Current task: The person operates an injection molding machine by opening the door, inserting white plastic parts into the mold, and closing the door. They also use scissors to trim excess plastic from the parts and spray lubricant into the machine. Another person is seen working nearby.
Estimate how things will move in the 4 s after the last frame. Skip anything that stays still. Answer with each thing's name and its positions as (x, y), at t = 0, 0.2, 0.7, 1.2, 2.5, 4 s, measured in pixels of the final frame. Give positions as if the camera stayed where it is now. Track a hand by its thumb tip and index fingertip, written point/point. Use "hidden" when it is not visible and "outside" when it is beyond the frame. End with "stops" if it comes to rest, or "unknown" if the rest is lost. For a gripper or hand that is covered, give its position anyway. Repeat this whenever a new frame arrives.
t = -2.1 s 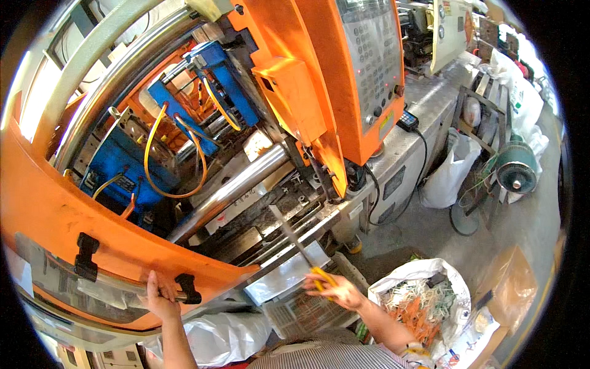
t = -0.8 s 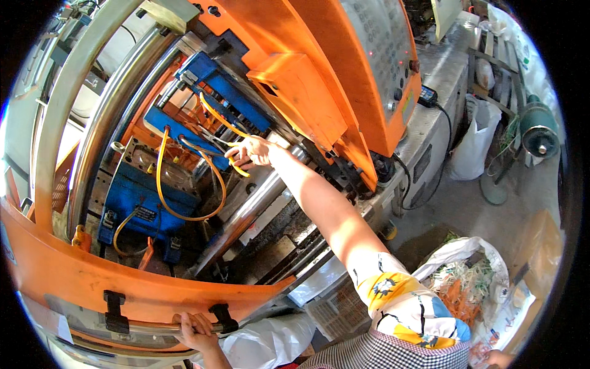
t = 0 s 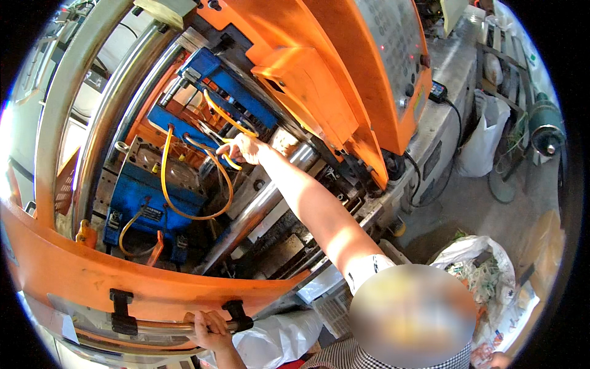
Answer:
orange sliding machine door with window: (129, 300) (128, 304) (125, 304) (195, 300) (211, 253) (211, 253)
yellow-handled long pliers: (220, 146) (214, 152) (243, 171) (413, 320) (443, 186) (437, 134)
orange plastic sprue piece: (211, 121) (211, 121) (210, 126) (403, 268) hidden hidden
left hand: (194, 314)/(200, 322) (196, 317)/(202, 325) (200, 312)/(203, 317) (197, 287)/(209, 291) (190, 299)/(212, 320) (298, 255)/(297, 243)
right hand: (232, 152)/(225, 156) (220, 158)/(214, 159) (255, 189)/(253, 189) (420, 337)/(415, 335) (437, 209)/(438, 208) (489, 271)/(492, 268)

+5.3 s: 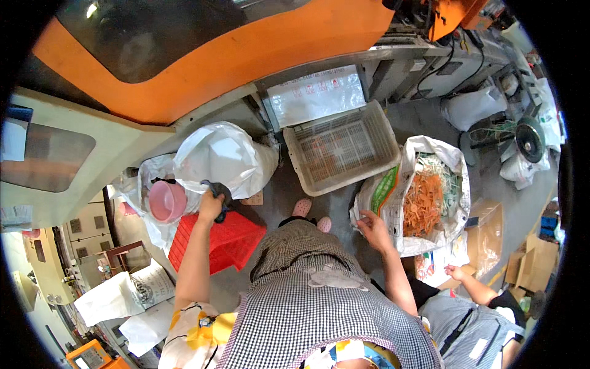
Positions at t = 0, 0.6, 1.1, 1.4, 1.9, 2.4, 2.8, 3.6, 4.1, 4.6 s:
dark blue-grey cloth: (220, 196) (228, 187) hidden hidden hidden hidden hidden hidden hidden hidden
left hand: (222, 195)/(218, 190) (246, 192)/(252, 193) (348, 229)/(345, 229) (340, 288)/(338, 286) (324, 347)/(324, 343) outside outside outside outside outside
right hand: (359, 223)/(361, 214) (350, 262)/(357, 258) (283, 309)/(283, 310) (250, 310)/(253, 309) outside outside outside outside outside outside

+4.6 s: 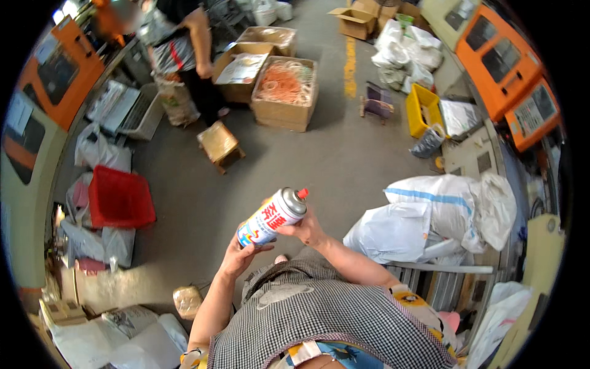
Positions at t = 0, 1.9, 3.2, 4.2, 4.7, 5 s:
spray can with red nozzle: (271, 218) (99, 56) (86, 44) stops
left hand: (254, 246)/(256, 222) (94, 95)/(91, 95) (80, 57)/(81, 58) stops
right hand: (280, 230)/(277, 202) (102, 65)/(109, 53) (80, 46)/(84, 40) stops

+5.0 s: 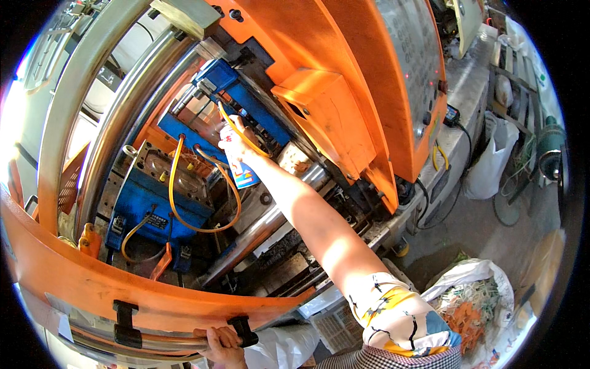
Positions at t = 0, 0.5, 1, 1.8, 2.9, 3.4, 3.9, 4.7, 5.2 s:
orange sliding machine door with window: (134, 309) (135, 309) (132, 309) (131, 312) (130, 309) (105, 301) (102, 298) stops
spray can with red nozzle: (239, 159) (249, 162) (240, 160) (234, 164) (244, 169) (251, 140) (245, 139) (253, 135) (266, 143)
left hand: (207, 329)/(208, 328) (210, 329)/(205, 323) (208, 328)/(210, 330) (208, 330)/(211, 333) (215, 325)/(211, 322) (227, 323)/(224, 325) (223, 325)/(225, 338) (230, 327)/(230, 335) (233, 325)/(234, 333)
right hand: (220, 144)/(230, 119) (231, 152)/(240, 127) (223, 151)/(232, 123) (211, 152)/(217, 124) (223, 156)/(226, 126) (224, 139)/(205, 131) (221, 137)/(205, 129) (236, 142)/(217, 132) (249, 150)/(228, 138)

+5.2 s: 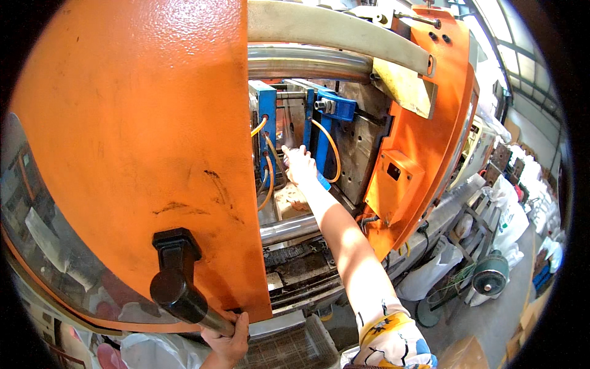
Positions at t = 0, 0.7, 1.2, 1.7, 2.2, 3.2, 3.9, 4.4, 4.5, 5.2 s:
orange sliding machine door with window: (120, 198) (118, 198) (115, 197) (114, 245) (149, 245) (200, 239) (323, 212) hidden hidden hidden
spray can with red nozzle: (311, 173) (307, 165) (307, 157) (303, 194) (432, 234) (410, 319) outside outside outside hidden
left hand: (241, 314)/(237, 323) (240, 313)/(236, 323) (238, 313)/(233, 317) (226, 305)/(225, 322) (209, 290)/(210, 304) (314, 272)/(306, 285) (418, 227)/(410, 231) (409, 329)/(408, 305) outside unknown
right hand: (293, 169)/(284, 148) (291, 154)/(284, 138) (289, 147)/(283, 126) (291, 204)/(328, 171) (435, 224)/(452, 200) (417, 317)/(429, 277) outside/(433, 353) outside outside unknown

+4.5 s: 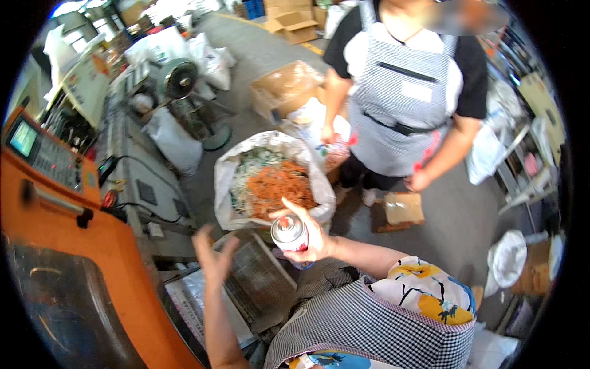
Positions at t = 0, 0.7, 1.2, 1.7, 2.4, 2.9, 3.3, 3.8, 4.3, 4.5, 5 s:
spray can with red nozzle: (292, 239) (464, 261) (498, 219) (516, 180) (524, 162) (516, 149) hidden hidden hidden hidden hidden
left hand: (232, 243)/(208, 228) (451, 280)/(457, 260) (498, 233)/(498, 219) (516, 188)/(516, 179) (525, 166)/(523, 163) (517, 148)/(517, 149) (518, 159)/(517, 160) (525, 187)/(524, 187) (520, 216)/(519, 215) (522, 222)/(521, 221) (521, 266)/(520, 266)
right hand: (286, 253)/(285, 198) (462, 270)/(486, 242) (511, 247)/(521, 234) (480, 276)/(478, 276) (530, 230)/(529, 231) (514, 228)/(513, 230) (519, 215)/(518, 217) (517, 217)/(515, 219) (505, 235)/(500, 238) (502, 252)/(499, 252) (500, 276)/(497, 277)

